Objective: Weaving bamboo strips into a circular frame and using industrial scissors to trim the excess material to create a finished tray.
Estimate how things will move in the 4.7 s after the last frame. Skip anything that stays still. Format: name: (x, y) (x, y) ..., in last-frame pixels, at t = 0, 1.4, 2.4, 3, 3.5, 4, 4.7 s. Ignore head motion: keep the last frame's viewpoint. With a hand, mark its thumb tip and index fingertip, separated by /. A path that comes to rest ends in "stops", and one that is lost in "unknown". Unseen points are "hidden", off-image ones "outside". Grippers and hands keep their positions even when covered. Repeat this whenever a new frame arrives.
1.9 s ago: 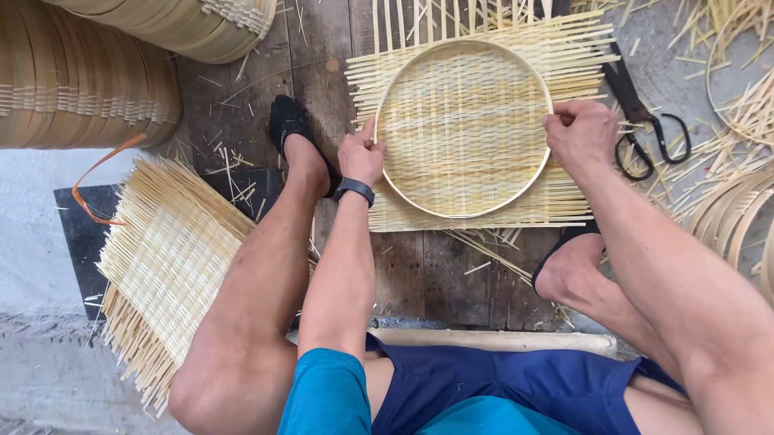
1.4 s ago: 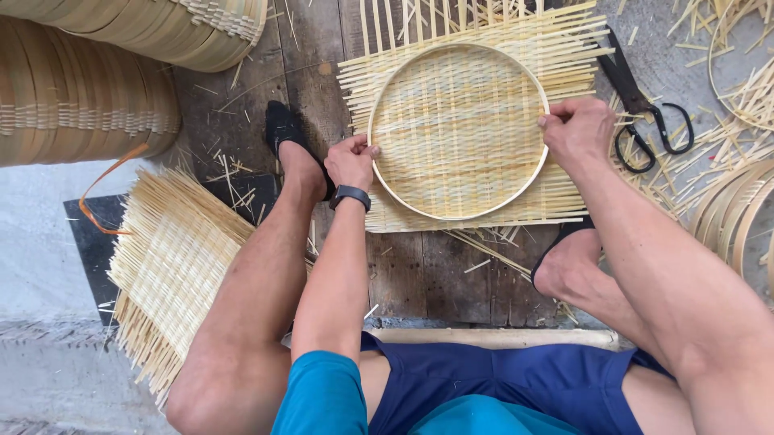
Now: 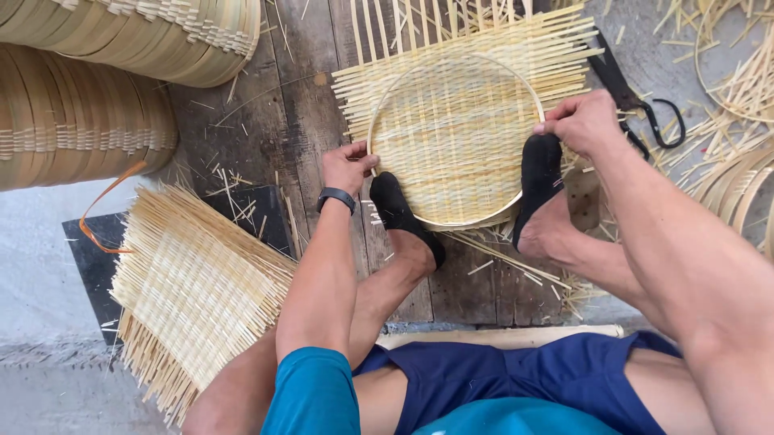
left hand: (374, 156)/(369, 141) (434, 52)/(436, 43) (433, 44)/(427, 61) (450, 42)/(438, 71) (444, 44)/(434, 71) (443, 48)/(430, 72) (357, 95)/(353, 100)
right hand: (537, 126)/(548, 119) (481, 161)/(489, 151) (455, 52)/(456, 47) (469, 55)/(468, 55) (481, 64)/(479, 64) (488, 61)/(494, 85) (385, 71)/(403, 68)

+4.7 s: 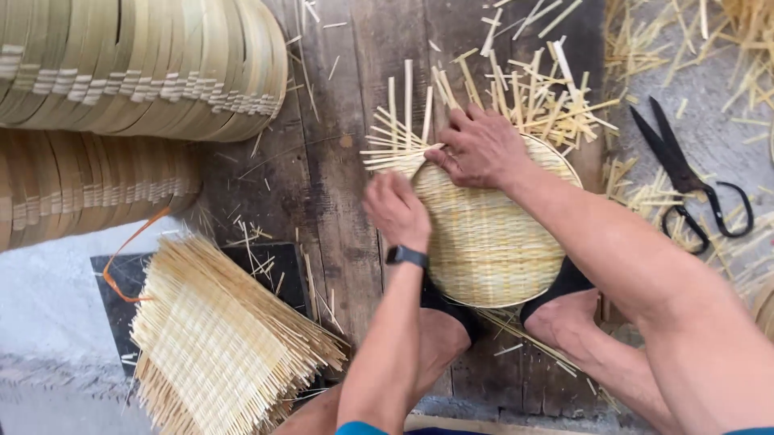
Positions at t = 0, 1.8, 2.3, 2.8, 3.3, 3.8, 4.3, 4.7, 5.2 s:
thin bamboo hoop: (496, 220) (471, 200) (495, 213) (517, 190) (521, 213) (526, 205) (520, 213) (515, 216) (497, 207)
woven bamboo mat: (493, 215) (471, 200) (495, 213) (518, 178) (521, 213) (526, 205) (520, 213) (515, 216) (497, 207)
round wooden mold with handles: hidden hidden hidden hidden (520, 213) (526, 205) (520, 213) (515, 216) (497, 207)
large black scissors: (686, 180) (686, 180) (686, 180) (686, 180) (686, 180) (691, 176) outside (656, 225) (603, 219)
left hand: (397, 175)/(392, 172) (370, 212)/(358, 212) (397, 205)/(385, 202) (349, 197)/(375, 193) (453, 201)/(411, 179) (534, 261)/(547, 164) (553, 243)/(506, 166) (546, 245)/(496, 166) (543, 197)/(464, 179)

